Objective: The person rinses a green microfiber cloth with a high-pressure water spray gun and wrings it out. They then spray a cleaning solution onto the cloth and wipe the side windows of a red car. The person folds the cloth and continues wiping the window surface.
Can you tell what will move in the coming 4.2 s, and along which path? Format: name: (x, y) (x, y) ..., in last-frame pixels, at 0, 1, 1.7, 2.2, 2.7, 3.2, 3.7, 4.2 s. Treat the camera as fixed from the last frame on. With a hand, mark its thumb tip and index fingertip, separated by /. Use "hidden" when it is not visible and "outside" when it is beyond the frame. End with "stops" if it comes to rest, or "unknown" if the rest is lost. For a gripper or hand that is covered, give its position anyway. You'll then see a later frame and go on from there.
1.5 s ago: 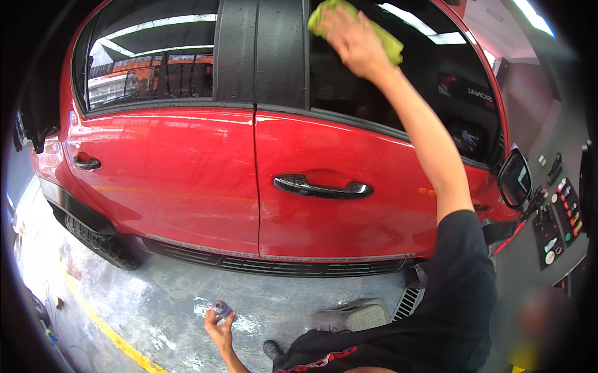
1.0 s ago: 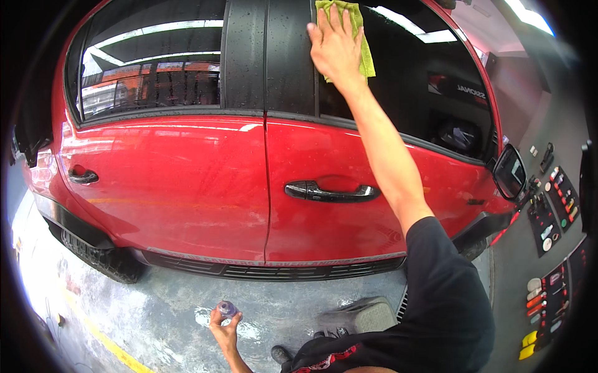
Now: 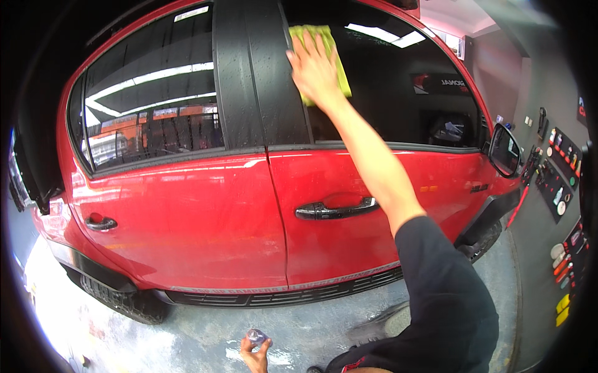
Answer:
green microfiber cloth: (320, 62) (481, 121) (313, 26) (315, 16) (426, 61) (471, 131) (343, 122) (457, 138)
small purple spray bottle: (257, 338) (292, 330) (253, 357) (247, 351) (262, 333) (283, 331) (269, 344) (281, 335)
left hand: (267, 343)/(258, 336) (302, 333)/(296, 329) (253, 359)/(246, 354) (255, 355)/(242, 349) (267, 339)/(257, 330) (291, 332)/(280, 326) (278, 348)/(264, 338) (289, 337)/(280, 331)
right hand: (290, 56)/(297, 37) (479, 99)/(488, 103) (274, 17)/(285, 3) outside (420, 36)/(415, 29) (470, 116)/(477, 115) (331, 94)/(358, 110) (465, 120)/(472, 134)

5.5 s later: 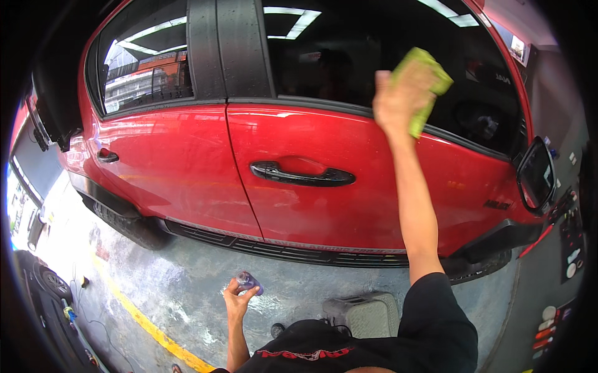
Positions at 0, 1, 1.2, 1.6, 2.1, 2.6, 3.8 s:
green microfiber cloth: (420, 88) (318, 73) (315, 67) (308, 72) (307, 82) stops
small purple spray bottle: (249, 283) (247, 286) (248, 286) (244, 289) (246, 291) (246, 288) (236, 282)
left hand: (258, 289)/(251, 279) (256, 291)/(251, 286) (257, 293)/(251, 288) (254, 294)/(245, 286) (256, 296)/(248, 288) (255, 293)/(246, 284) (243, 288)/(236, 278)
right hand: (379, 72)/(417, 62) (306, 85)/(287, 85) (308, 72)/(288, 73) (311, 72)/(289, 74) (312, 86)/(292, 87) (306, 90)/(288, 88) (311, 96)/(292, 92)

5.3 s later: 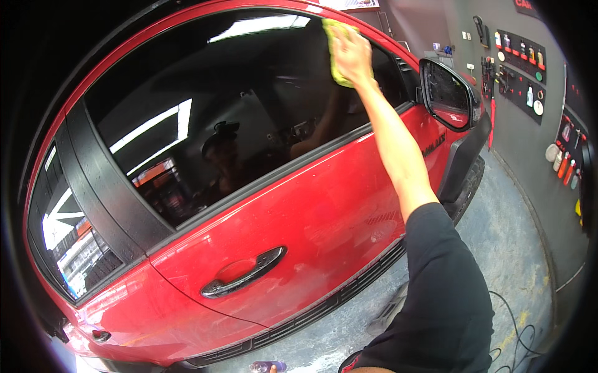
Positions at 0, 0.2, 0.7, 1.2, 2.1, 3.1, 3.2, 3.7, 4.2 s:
green microfiber cloth: (341, 52) (388, 78) (127, 94) (129, 95) (209, 46) (144, 102) (188, 75) (382, 97) (246, 151)
small purple spray bottle: (268, 366) (277, 366) outside outside outside outside outside outside outside
left hand: (264, 371)/(259, 365) (282, 367)/(276, 363) outside outside outside outside outside outside/(270, 369) outside/(258, 370)
right hand: (336, 39)/(333, 26) (385, 66)/(386, 53) (97, 104)/(107, 75) (106, 99)/(105, 85) (189, 39)/(186, 25) (119, 120)/(116, 96) (155, 88)/(154, 63) (370, 76)/(393, 77) (223, 159)/(255, 132)

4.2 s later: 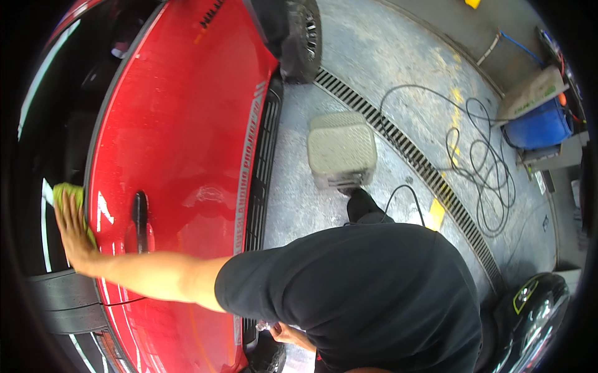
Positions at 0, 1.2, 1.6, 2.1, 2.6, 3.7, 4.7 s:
green microfiber cloth: (71, 210) (405, 145) (420, 105) (401, 71) (417, 58) (426, 1) outside
small purple spray bottle: (267, 325) (381, 135) (401, 92) (399, 62) (419, 52) outside outside
gray plastic step stool: (342, 151) (342, 151) (342, 151) (331, 156) (333, 160) (337, 46) (331, 19)
left hand: (279, 311)/(269, 312) (396, 135)/(368, 122) (413, 94)/(378, 70) (339, 127)/(334, 133) (345, 149)/(338, 158) (352, 44)/(342, 47) (346, 7)/(347, 10)
right hand: (72, 230)/(61, 197) (385, 134)/(375, 138) (400, 89)/(389, 96) (396, 63)/(388, 68) (417, 48)/(409, 54) outside outside

